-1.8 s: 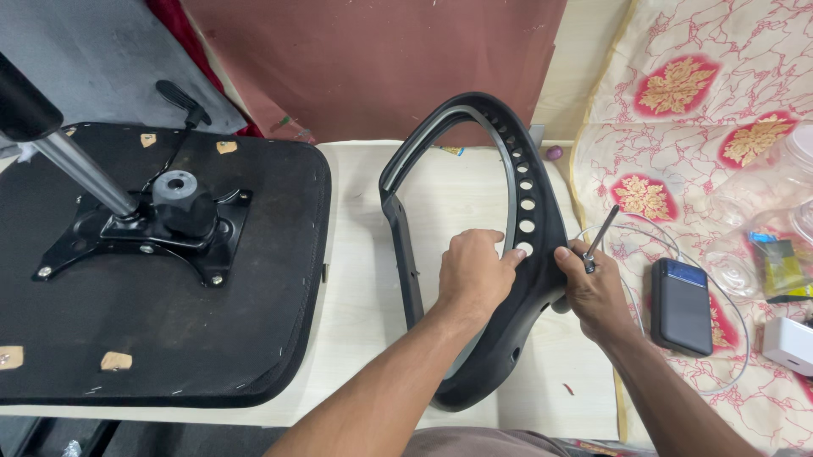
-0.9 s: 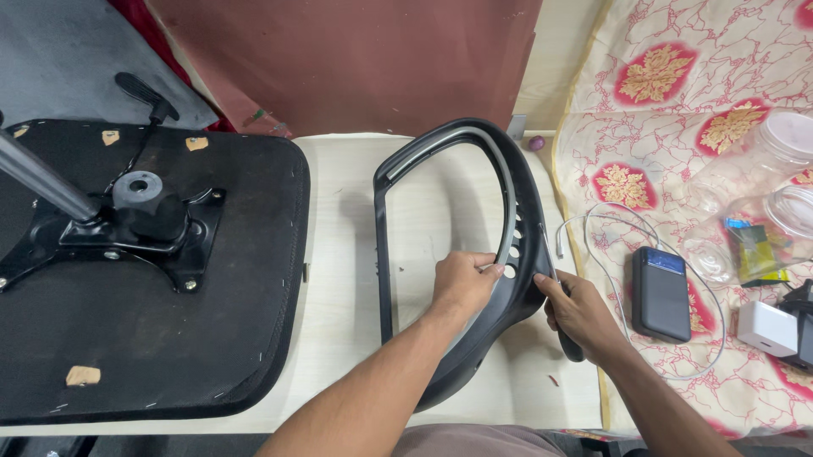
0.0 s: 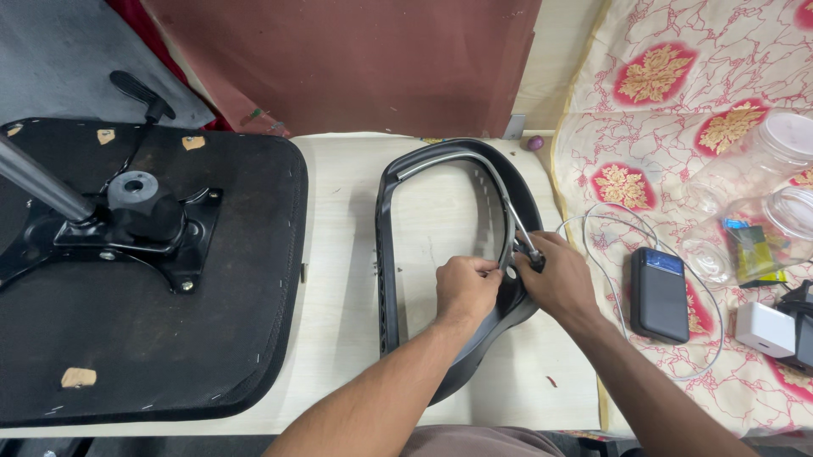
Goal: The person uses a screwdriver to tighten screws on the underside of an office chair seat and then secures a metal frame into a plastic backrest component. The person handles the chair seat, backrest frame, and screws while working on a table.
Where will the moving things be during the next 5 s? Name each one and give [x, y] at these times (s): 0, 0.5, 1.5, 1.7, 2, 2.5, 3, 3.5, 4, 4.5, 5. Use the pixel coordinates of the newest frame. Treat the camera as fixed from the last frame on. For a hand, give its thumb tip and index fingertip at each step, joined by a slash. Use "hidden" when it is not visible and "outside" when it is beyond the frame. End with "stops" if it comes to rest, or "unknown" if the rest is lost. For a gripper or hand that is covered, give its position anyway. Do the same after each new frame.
black-handled screwdriver: [535, 256] [517, 241] [509, 239] [508, 240] [504, 244] [504, 239] [500, 221] [499, 209] [501, 196] [486, 182] [472, 177]
left hand: [498, 271]/[497, 269] [498, 276]/[496, 277] [400, 175]/[397, 168] [392, 174]/[393, 175] [395, 185]/[394, 181] [404, 175]/[406, 168] [396, 176]/[406, 171] [408, 172]/[423, 161] [408, 171]/[417, 168] [418, 170]/[430, 160] [421, 166]/[437, 151]
right hand: [517, 256]/[522, 236] [502, 250]/[508, 227] [494, 247]/[504, 226] [494, 247]/[503, 227] [487, 255]/[503, 226] [488, 254]/[501, 224] [487, 230]/[501, 215] [492, 224]/[493, 201] [494, 211]/[497, 197] [485, 191]/[476, 173] [477, 184]/[463, 146]

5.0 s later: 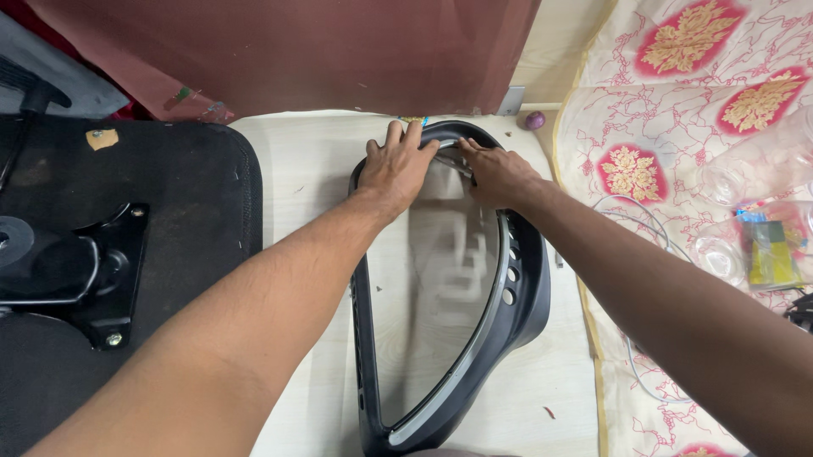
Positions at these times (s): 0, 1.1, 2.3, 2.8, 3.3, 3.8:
black plastic backrest frame with grey trim: [523, 296] [528, 300] [533, 296] [549, 325] stops
black-handled screwdriver: [475, 176] [484, 154] [510, 219] [516, 257] stops
left hand: [413, 167]/[432, 146] [422, 166]/[429, 154] [447, 242]/[446, 213] [518, 361]/[504, 360] [508, 388]/[488, 407] [496, 401]/[478, 412]
right hand: [481, 186]/[464, 137] [466, 148]/[467, 145] [508, 226]/[517, 226] [514, 274]/[533, 265] [504, 275]/[529, 266] [503, 271]/[526, 262]

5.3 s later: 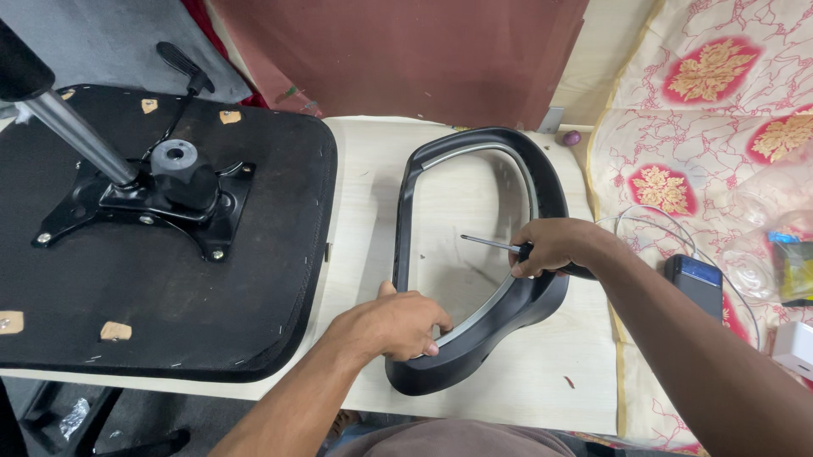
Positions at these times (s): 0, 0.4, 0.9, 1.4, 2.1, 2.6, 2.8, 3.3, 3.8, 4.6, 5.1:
black plastic backrest frame with grey trim: [536, 282] [535, 285] [534, 287] [533, 284] [531, 282] [530, 285] [530, 280] [532, 283] [534, 284] [534, 271] [544, 159]
black-handled screwdriver: [526, 251] [524, 251] [524, 253] [525, 251] [526, 250] [524, 254] [526, 247] [530, 270] [510, 278] [598, 287] [528, 317]
left hand: [434, 350]/[445, 337] [430, 352]/[438, 342] [417, 355]/[419, 347] [418, 350]/[420, 350] [409, 348]/[418, 344] [420, 340]/[419, 338] [468, 348]/[457, 312] [470, 364]/[470, 298] [465, 374]/[471, 298] [464, 363]/[440, 323] [481, 303]/[437, 259]
right hand: [516, 277]/[520, 270] [515, 276]/[518, 270] [514, 278]/[518, 272] [512, 276]/[515, 269] [513, 274]/[512, 265] [510, 278]/[512, 271] [509, 274]/[506, 259] [507, 284]/[515, 273] [487, 296]/[494, 294] [569, 274]/[569, 262] [506, 262]/[499, 271]

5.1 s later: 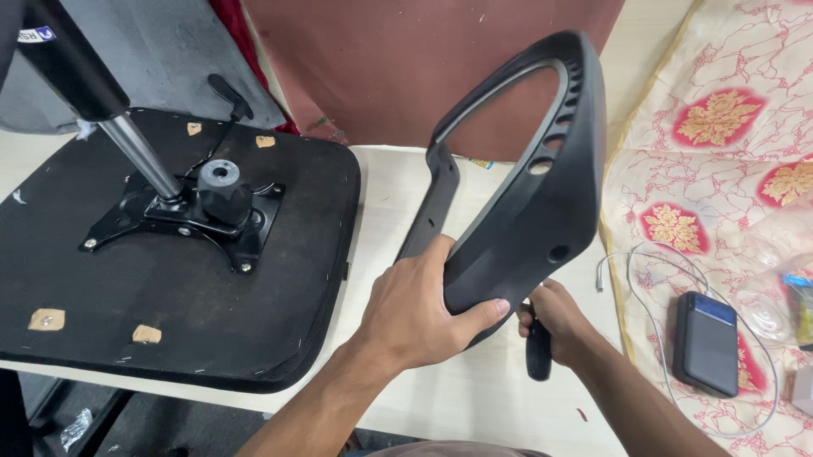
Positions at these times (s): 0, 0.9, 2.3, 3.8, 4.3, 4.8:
black plastic backrest frame with grey trim: [559, 184] [386, 221] [379, 267] [384, 251] stops
black-handled screwdriver: [539, 336] [508, 332] [507, 253] [426, 262] [423, 264] [424, 258]
small metal screw: hidden hidden [437, 275] [400, 253] [398, 253] [390, 247]
left hand: [498, 309]/[458, 269] [380, 288]/[420, 292] [394, 302]/[398, 319] [381, 255]/[384, 245] [382, 257]/[386, 246] [380, 257]/[391, 246]
right hand: [519, 283]/[512, 291] [495, 288]/[471, 295] [480, 249]/[481, 254] [404, 250]/[405, 254] [402, 255]/[406, 260] [411, 248]/[412, 254]

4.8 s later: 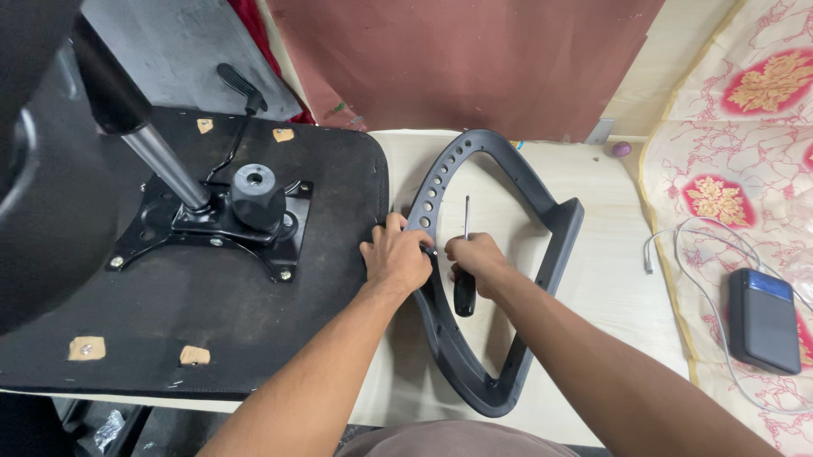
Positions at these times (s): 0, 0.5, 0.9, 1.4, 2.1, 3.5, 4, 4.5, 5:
black-handled screwdriver: [465, 258] [496, 257] [488, 254] [485, 252] [478, 251] [467, 224] [462, 224] [462, 217] [463, 216]
left hand: [420, 262]/[430, 248] [428, 261]/[439, 244] [425, 259]/[436, 253] [428, 261]/[438, 255] [436, 264]/[433, 259] [420, 257]/[434, 255] [438, 244]/[446, 231] [457, 235]/[460, 217] [458, 240]/[463, 218]
right hand: [450, 249]/[450, 254] [507, 268]/[496, 252] [504, 261]/[489, 248] [498, 261]/[486, 243] [490, 247]/[498, 252] [468, 216]/[493, 191] [475, 211]/[484, 191] [458, 197]/[475, 173] [464, 211]/[487, 183]

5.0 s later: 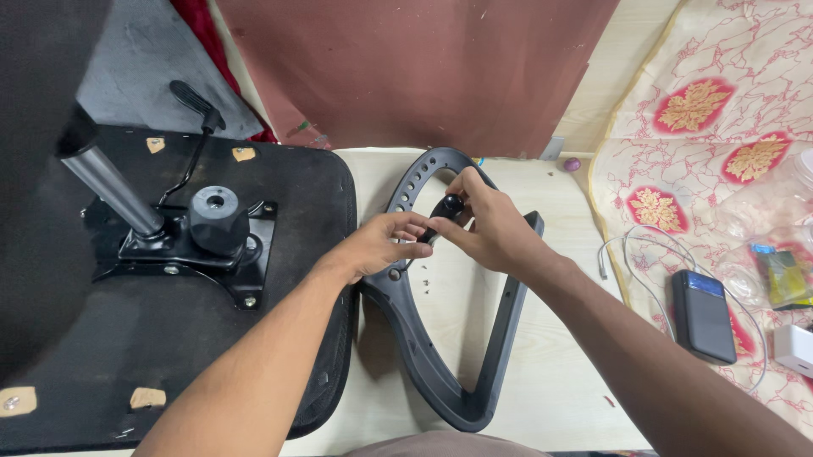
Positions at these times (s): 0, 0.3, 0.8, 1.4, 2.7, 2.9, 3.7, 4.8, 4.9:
right hand: [433, 224]/[454, 196] [438, 226]/[438, 189] [433, 226]/[436, 199] [439, 227]/[436, 188] [430, 231]/[453, 217] [428, 233]/[450, 206] [428, 236]/[451, 215] [438, 232]/[436, 210] [438, 234]/[441, 219]

